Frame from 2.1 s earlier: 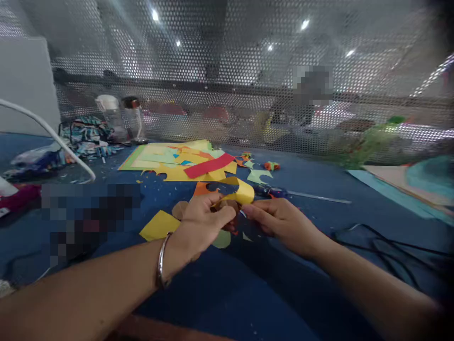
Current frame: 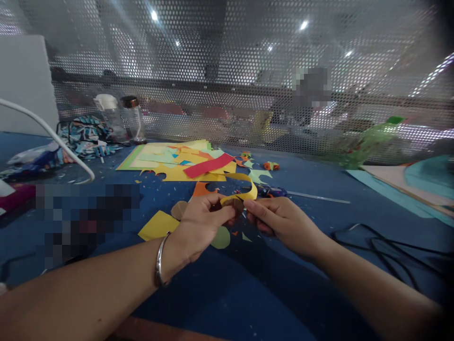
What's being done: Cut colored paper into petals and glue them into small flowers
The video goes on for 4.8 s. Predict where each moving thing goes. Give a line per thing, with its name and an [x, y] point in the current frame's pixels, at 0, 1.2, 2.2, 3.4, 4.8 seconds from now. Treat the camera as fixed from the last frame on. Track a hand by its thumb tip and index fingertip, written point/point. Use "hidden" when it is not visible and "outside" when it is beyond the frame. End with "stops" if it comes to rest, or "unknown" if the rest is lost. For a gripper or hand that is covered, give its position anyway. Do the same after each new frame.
yellow paper strip: [250, 189] [243, 188] [238, 188] stops
left hand: [241, 210]/[236, 212] [243, 212]/[245, 213] [237, 213]/[239, 210] [234, 217]/[237, 220] [235, 218]/[232, 226]
right hand: [242, 203]/[254, 228] [244, 208]/[259, 229] [244, 208]/[262, 230] [244, 209]/[262, 229] [242, 213]/[264, 230]

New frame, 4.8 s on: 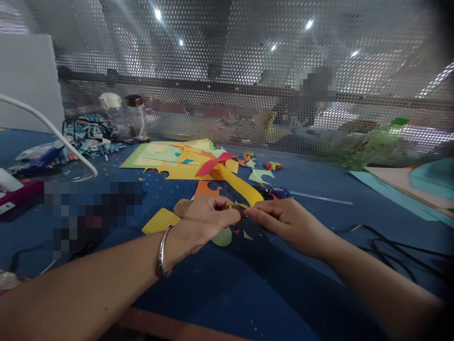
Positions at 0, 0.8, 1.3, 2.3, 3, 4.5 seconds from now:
dark-handled scissors: [252, 212] [259, 204] [259, 204] hidden hidden hidden
brown round template: [238, 209] [238, 207] [243, 207] [242, 206] [241, 206] [237, 242]
left hand: [238, 216]/[235, 224] [241, 216]/[239, 212] [247, 205]/[245, 207] [247, 207]/[248, 208] [247, 207]/[248, 213] [256, 223]/[262, 211]
right hand: [245, 210]/[266, 228] [243, 211]/[250, 220] [247, 207]/[252, 221] [248, 208]/[256, 224] [249, 205]/[261, 226] [264, 192]/[280, 213]

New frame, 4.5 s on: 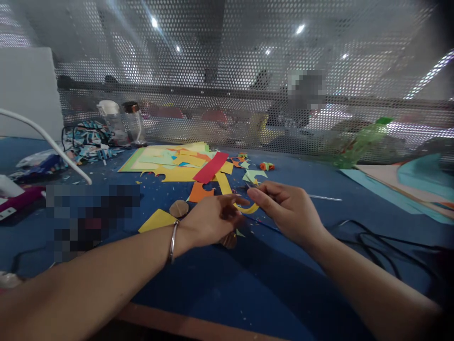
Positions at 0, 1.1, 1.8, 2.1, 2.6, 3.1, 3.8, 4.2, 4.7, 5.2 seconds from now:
yellow paper strip: [224, 184] [200, 161] stops
dark-handled scissors: hidden [244, 217] [251, 226] stops
green paper circle: [212, 232] [212, 232] [212, 232] [212, 232] [212, 232] [212, 234] [219, 209] [231, 209] [230, 197] [234, 195]
yellow paper circle: hidden [213, 220] [207, 208] [208, 209] hidden hidden hidden hidden hidden hidden
left hand: [244, 220]/[250, 208] [218, 201]/[219, 199] [197, 206]/[200, 204] [203, 207]/[206, 211] [211, 223]/[212, 221] [215, 230]/[213, 222] [223, 210]/[221, 206] [235, 205]/[230, 201] [237, 196]/[230, 193] [244, 205]/[241, 196]
right hand: [247, 190]/[264, 209] [238, 218]/[255, 225] [261, 211]/[271, 221] [271, 219]/[274, 225] [278, 217]/[280, 223] [233, 243]/[237, 236] [233, 229]/[237, 222] [239, 203]/[243, 217] [239, 209]/[236, 207] [247, 200]/[248, 205]

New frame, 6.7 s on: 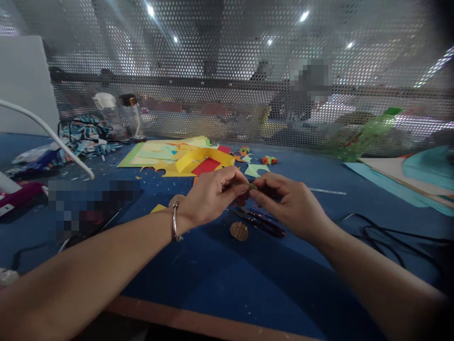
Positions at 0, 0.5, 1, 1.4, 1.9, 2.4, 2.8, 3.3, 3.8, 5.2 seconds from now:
green paper circle: [249, 187] [247, 188] [242, 196] [238, 197] [241, 191] [243, 184] [244, 185] [247, 183] [244, 183] [245, 188]
left hand: [251, 187]/[249, 191] [255, 190]/[251, 187] [246, 205]/[246, 200] [240, 199]/[235, 196] [247, 185]/[236, 182] [245, 183]/[245, 181] [246, 180]/[250, 182] [252, 189]/[251, 184] [248, 189]/[242, 181] [251, 192]/[246, 184]
right hand: [249, 192]/[253, 197] [251, 193]/[252, 198] [247, 200]/[249, 206] [247, 197]/[249, 203] [248, 198]/[241, 195] [252, 192]/[248, 192] [251, 187]/[250, 190] [248, 186]/[253, 190] [248, 186]/[250, 187] [247, 188]/[251, 192]

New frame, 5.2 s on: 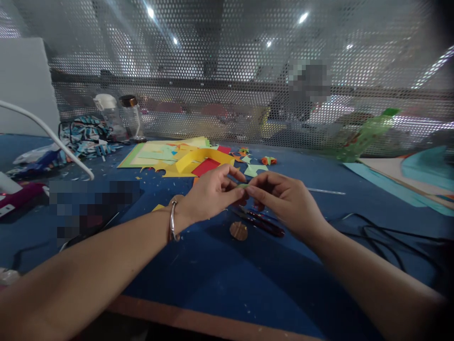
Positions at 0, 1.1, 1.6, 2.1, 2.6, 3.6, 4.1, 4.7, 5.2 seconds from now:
green paper circle: [243, 188] [243, 198] [244, 198] [243, 194] [223, 223] stops
yellow paper circle: hidden hidden hidden hidden [209, 202] [232, 190] [234, 192] [238, 192] [239, 189]
left hand: [249, 192]/[244, 184] [253, 211]/[251, 216] [255, 210]/[253, 217] [231, 201]/[230, 204] [206, 208]/[212, 200] [245, 198]/[242, 193] [247, 200]/[242, 197] [244, 194]/[244, 194] [245, 194]/[240, 195]
right hand: [246, 187]/[249, 192] [245, 192]/[251, 201] [248, 190]/[252, 200] [248, 187]/[251, 198] [230, 219]/[231, 227] [244, 201]/[240, 204] [243, 198]/[244, 201] [243, 195]/[246, 198] [243, 194]/[243, 199]

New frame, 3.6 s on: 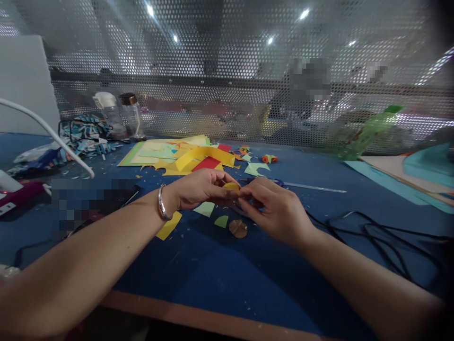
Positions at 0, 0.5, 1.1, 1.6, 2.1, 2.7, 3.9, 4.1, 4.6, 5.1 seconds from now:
yellow paper circle: [231, 188] [234, 189] [238, 189] [238, 186] [233, 194] [239, 195] stops
left hand: [245, 195]/[241, 191] [246, 197]/[242, 195] [243, 192]/[244, 191] [244, 191]/[240, 193] [235, 203]/[233, 201] [241, 199]/[240, 191] [241, 194]/[242, 197] [248, 196]/[244, 196] [240, 198]/[242, 199] [243, 198]/[241, 197]
right hand: [243, 199]/[240, 201] [242, 196]/[244, 198] [242, 192]/[246, 196] [242, 191]/[242, 196] [242, 199]/[242, 203] [245, 200]/[248, 206] [248, 193]/[243, 195] [248, 192]/[246, 193] [246, 191]/[244, 188] [246, 192]/[246, 195]

